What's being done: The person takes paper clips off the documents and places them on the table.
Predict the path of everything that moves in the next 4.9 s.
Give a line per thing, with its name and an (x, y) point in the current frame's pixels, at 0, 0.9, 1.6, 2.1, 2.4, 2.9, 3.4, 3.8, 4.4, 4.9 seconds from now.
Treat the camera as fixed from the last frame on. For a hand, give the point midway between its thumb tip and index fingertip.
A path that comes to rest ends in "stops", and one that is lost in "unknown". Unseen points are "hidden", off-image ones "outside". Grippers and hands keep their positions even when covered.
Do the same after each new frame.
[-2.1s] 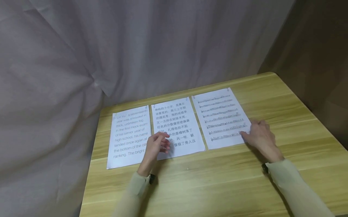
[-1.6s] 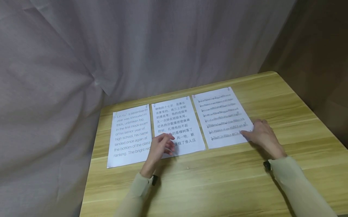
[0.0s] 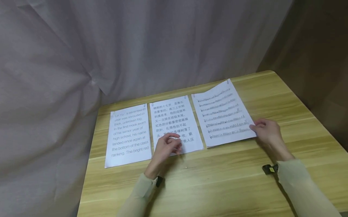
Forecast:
sheet music document: (222, 115) (210, 128) (195, 137) (193, 139) (195, 141) (196, 145) (196, 147) (196, 148) (199, 149) (200, 150)
red paper clip: (228, 81) (218, 87) (203, 96) (203, 100) (205, 102) (208, 106) (210, 108) (211, 108) (214, 109) (219, 104)
red paper clip: (194, 96) (177, 102) (163, 110) (161, 108) (163, 109) (165, 112) (165, 112) (166, 113) (169, 113) (170, 113)
right hand: (257, 125) (247, 143) (231, 152) (229, 151) (229, 130) (216, 105) (214, 108) (214, 108) (217, 110) (220, 107)

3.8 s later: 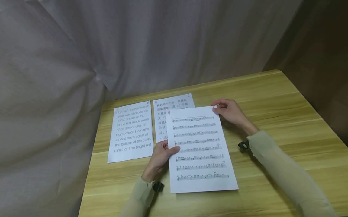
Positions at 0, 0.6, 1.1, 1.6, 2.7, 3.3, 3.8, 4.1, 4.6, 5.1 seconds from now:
sheet music document: (198, 147) (201, 149) (202, 150) (199, 149) (197, 147) (197, 147) (198, 147) (199, 147) (203, 149) (206, 151)
red paper clip: (215, 107) (217, 108) (223, 104) (237, 102) (242, 109) stops
red paper clip: (169, 112) (172, 112) (173, 112) (170, 112) (167, 111) (168, 111) (168, 111) (170, 110) (175, 110) (178, 111)
left hand: (186, 145) (187, 146) (189, 147) (186, 147) (184, 146) (184, 145) (185, 145) (186, 145) (190, 146) (192, 148)
right hand: (217, 108) (221, 110) (224, 107) (237, 105) (247, 108) (247, 108) (249, 103) (238, 98) (202, 106) (185, 110)

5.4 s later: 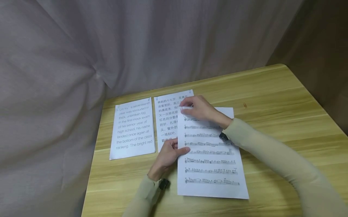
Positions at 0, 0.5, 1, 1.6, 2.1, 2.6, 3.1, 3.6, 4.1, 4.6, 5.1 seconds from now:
sheet music document: (210, 150) (211, 151) (211, 152) (210, 153) (205, 150) (203, 148) stops
red paper clip: (181, 108) (182, 109) (185, 108) (194, 100) (214, 95) (233, 97) (246, 98) (248, 103) stops
left hand: (196, 146) (197, 148) (197, 148) (196, 149) (192, 148) (189, 146) (189, 146) stops
right hand: (186, 109) (187, 110) (189, 110) (196, 103) (215, 99) (235, 99) (248, 100) (253, 102) (253, 102) (254, 102) (248, 108)

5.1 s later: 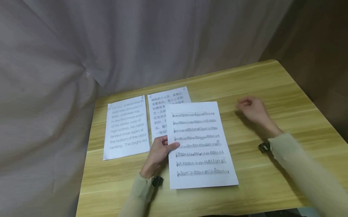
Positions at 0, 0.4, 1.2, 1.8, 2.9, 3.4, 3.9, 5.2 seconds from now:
sheet music document: (198, 143) (199, 139) (203, 133) (218, 118) (221, 111) stops
Chinese text document: (162, 115) (162, 115) (162, 115) (162, 115) (162, 115) (162, 115) (172, 117) (168, 119)
left hand: (186, 141) (187, 138) (189, 132) (174, 127) (166, 125) (165, 123) (161, 122) (154, 120)
right hand: (242, 104) (228, 117) (226, 124) (240, 111) (243, 99) (243, 102) (244, 102) (250, 112)

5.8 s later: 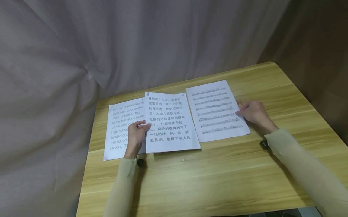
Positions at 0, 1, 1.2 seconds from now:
right hand: (244, 113) (233, 104) (210, 96)

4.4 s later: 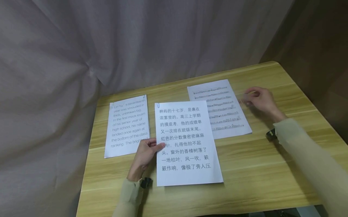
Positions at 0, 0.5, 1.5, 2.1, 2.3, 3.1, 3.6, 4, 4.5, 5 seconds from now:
Chinese text document: (186, 142) (186, 142) (187, 142) (189, 143) (190, 144) (192, 148) stops
blue paper clip: (158, 105) (158, 106) (159, 106) (163, 105) (164, 105) (169, 106) (171, 105) (172, 104) (174, 99) (188, 92)
left hand: (171, 143) (171, 142) (171, 143) (174, 144) (175, 144) (178, 146) stops
right hand: (249, 95) (251, 98) (253, 96) (209, 97) (195, 101) (174, 107) (175, 106) (176, 106) (180, 101) (191, 95)

